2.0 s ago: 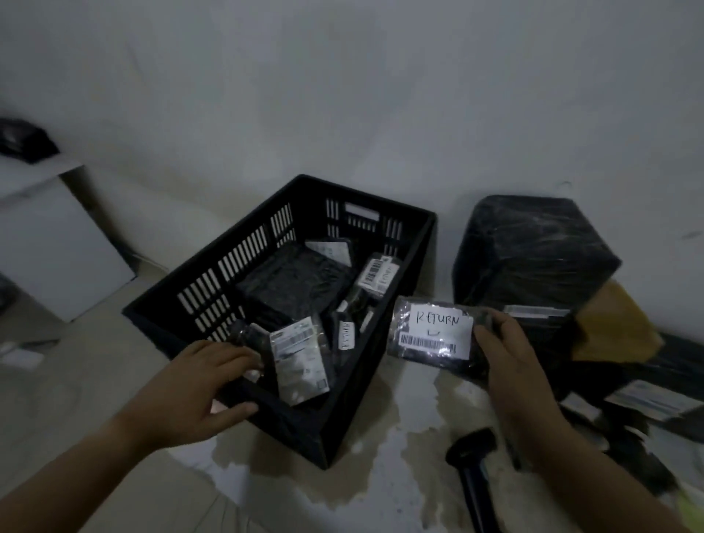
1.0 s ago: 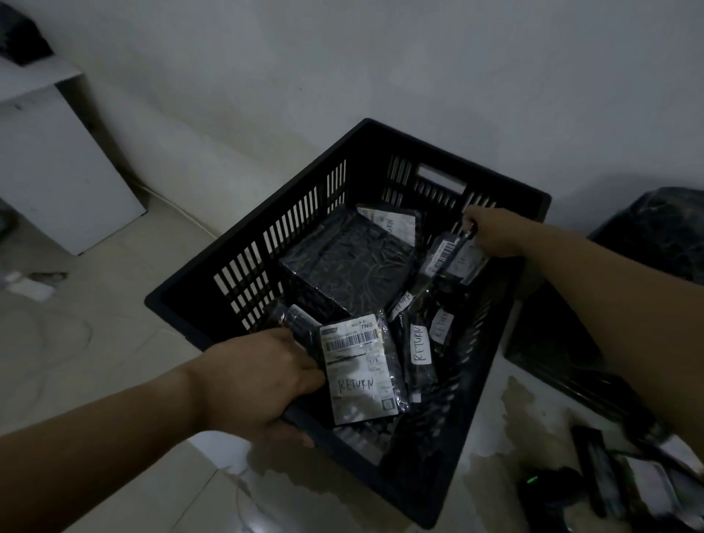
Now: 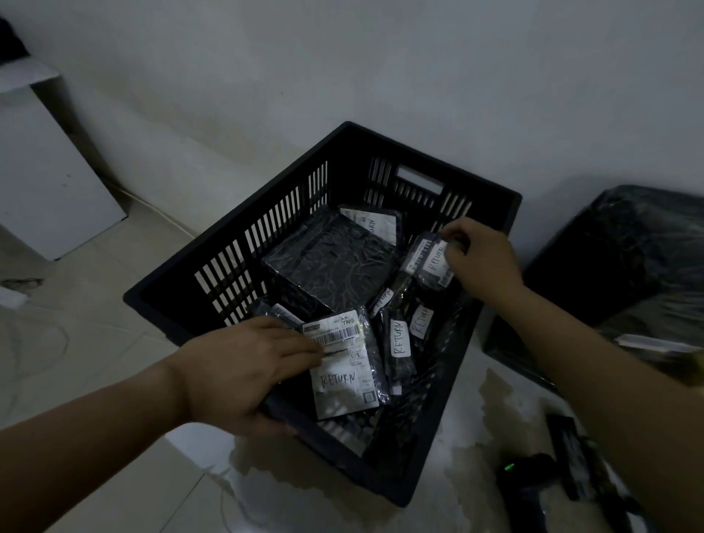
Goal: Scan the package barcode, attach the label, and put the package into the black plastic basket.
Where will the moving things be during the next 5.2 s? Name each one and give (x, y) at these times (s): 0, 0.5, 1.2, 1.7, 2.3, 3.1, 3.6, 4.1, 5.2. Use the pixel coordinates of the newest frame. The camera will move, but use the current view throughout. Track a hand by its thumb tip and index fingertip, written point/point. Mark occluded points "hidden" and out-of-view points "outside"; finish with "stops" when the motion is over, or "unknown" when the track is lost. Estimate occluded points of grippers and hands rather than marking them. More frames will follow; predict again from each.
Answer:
slim black package with barcode: (572, 456) (572, 456) (572, 456) (578, 454) outside (549, 488) (556, 473) hidden hidden
black handheld barcode scanner: (525, 489) (525, 489) (525, 489) (525, 489) (525, 489) (532, 516) (541, 507) hidden hidden
left hand: (297, 426)/(313, 359) (356, 441)/(370, 392) outside/(457, 470) outside/(454, 475) outside/(473, 474) (522, 478)/(540, 474) (527, 473)/(545, 466) unknown
right hand: (451, 244)/(442, 233) (478, 484)/(466, 425) outside (578, 501)/(575, 456) outside (542, 532)/(567, 506) outside/(542, 510) unknown

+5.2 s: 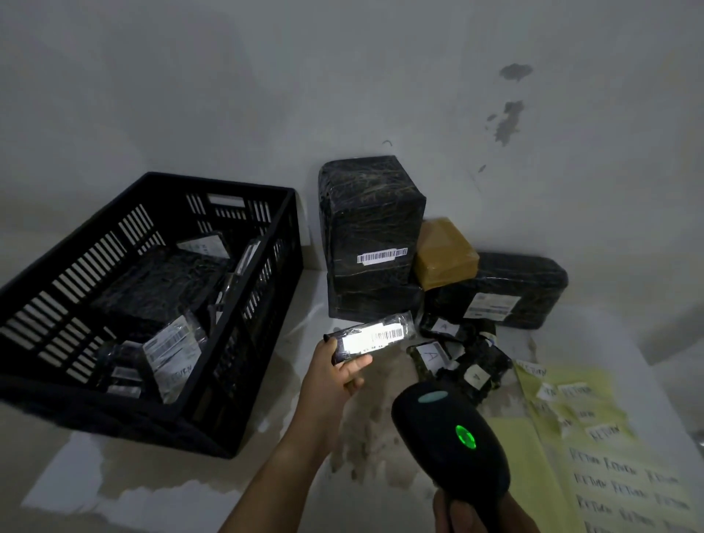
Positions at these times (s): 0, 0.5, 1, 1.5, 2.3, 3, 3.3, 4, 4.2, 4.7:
slim black package with barcode: hidden hidden hidden (361, 384) (381, 399) (593, 438) (617, 419) (572, 399) (569, 388) (567, 387)
black handheld barcode scanner: hidden hidden hidden (390, 415) (391, 435) (391, 421) stops
white handwritten RETURN sticker: (574, 390) (574, 390) (574, 390) (574, 390) (574, 390) (574, 390) (574, 390) (574, 390) (578, 392) (618, 364)

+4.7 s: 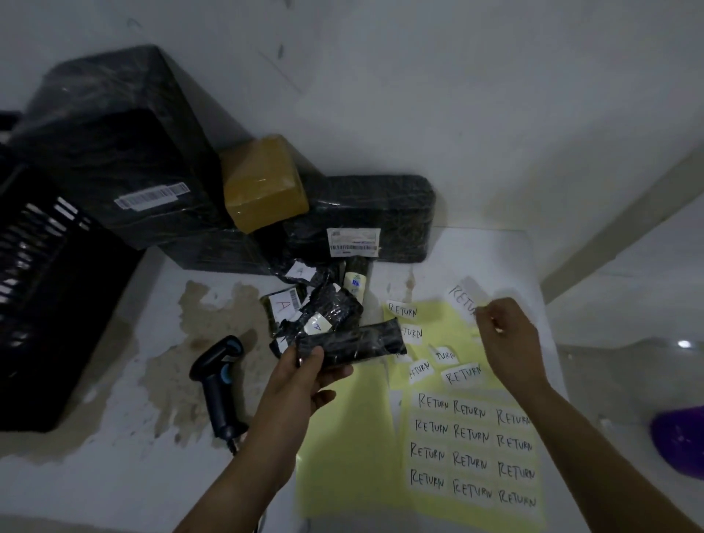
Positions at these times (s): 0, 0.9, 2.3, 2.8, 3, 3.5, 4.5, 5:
slim black package with barcode: (351, 344) (275, 389) (294, 419) (295, 424) (277, 433) (114, 395) outside outside
white handwritten RETURN sticker: (465, 300) (332, 358) (335, 358) (332, 363) (321, 370) (215, 349) outside outside
left hand: (315, 350)/(328, 342) (280, 332)/(290, 309) (281, 359)/(310, 338) (301, 378)/(304, 343) (289, 385)/(296, 350) (158, 391)/(130, 313) outside outside
right hand: (480, 311)/(484, 318) (364, 353)/(358, 360) (367, 377)/(347, 345) (360, 377)/(349, 353) (354, 384)/(342, 356) (290, 356)/(286, 321) outside outside

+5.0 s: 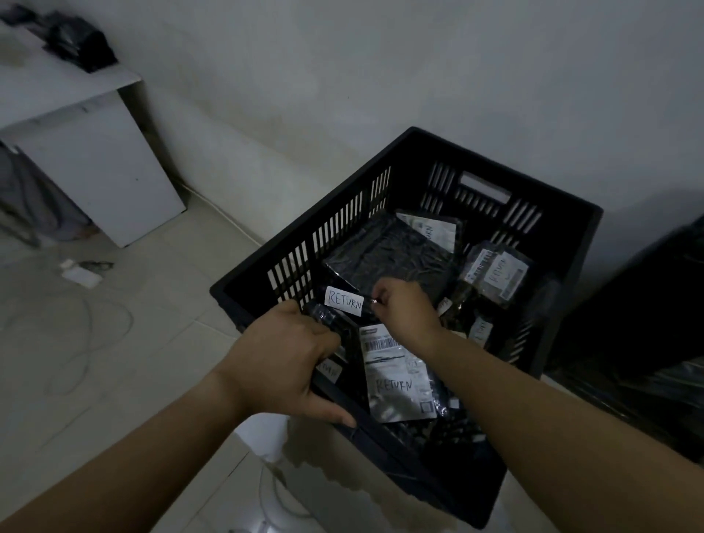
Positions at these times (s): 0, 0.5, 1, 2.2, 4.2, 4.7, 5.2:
slim black package with barcode: (348, 302) (337, 309) stops
black wrapped package with large shipping label: outside outside outside outside (605, 475) hidden hidden
left hand: (355, 416)/(318, 363) (352, 411)/(313, 361) (452, 471)/(450, 396) outside (596, 497)/(585, 477) unknown
right hand: (375, 301)/(375, 300) (381, 328)/(368, 314) (589, 520)/(567, 456) outside outside unknown

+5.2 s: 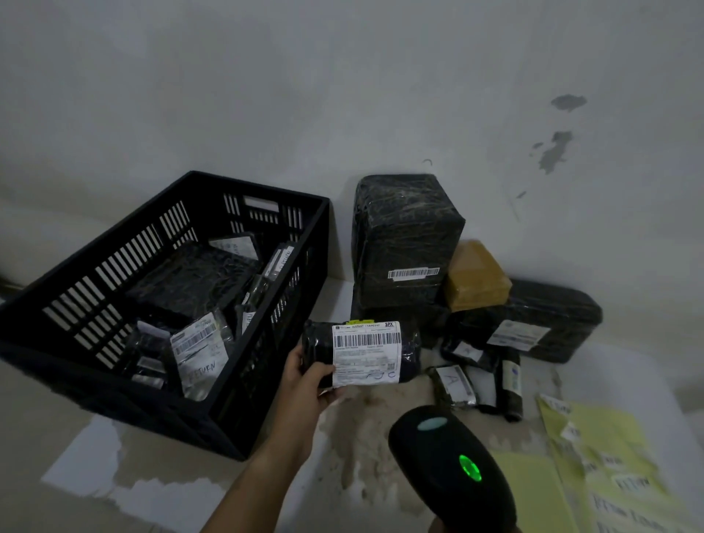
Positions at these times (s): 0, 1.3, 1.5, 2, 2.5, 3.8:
black wrapped package with large shipping label: hidden hidden (361, 361) (358, 393) (363, 404) (525, 429)
black handheld barcode scanner: hidden hidden (435, 417) (404, 419) (401, 449) (410, 435)

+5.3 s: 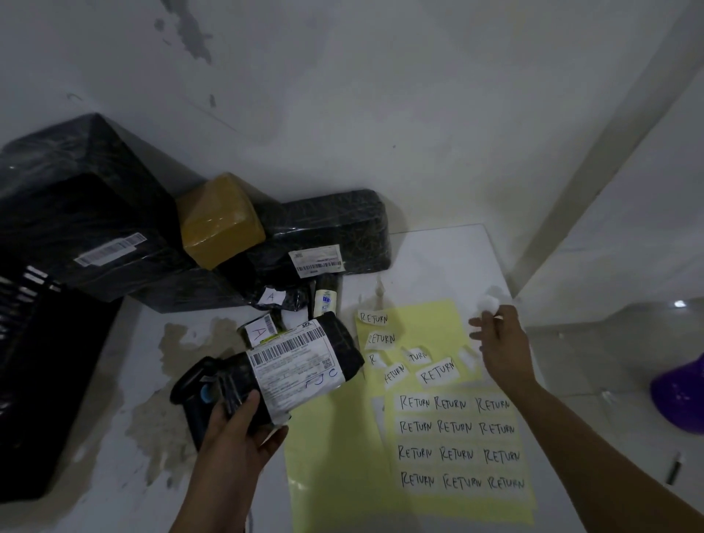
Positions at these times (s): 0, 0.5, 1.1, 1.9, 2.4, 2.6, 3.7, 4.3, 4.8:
black wrapped package with large shipping label: (289, 370) (279, 354) (105, 357) outside outside outside outside (4, 392) (92, 372)
white handwritten RETURN sticker: (487, 307) (359, 340) (48, 375) outside outside (10, 393) outside (34, 394) (114, 374)
left hand: (259, 390)/(255, 372) (247, 374)/(240, 364) (60, 375)/(74, 353) outside outside outside outside outside (14, 389)/(52, 358)
right hand: (486, 312)/(483, 316) (376, 358)/(361, 353) (60, 424)/(46, 375) outside outside outside outside/(58, 312) (27, 377)/(87, 315) (124, 341)/(162, 290)

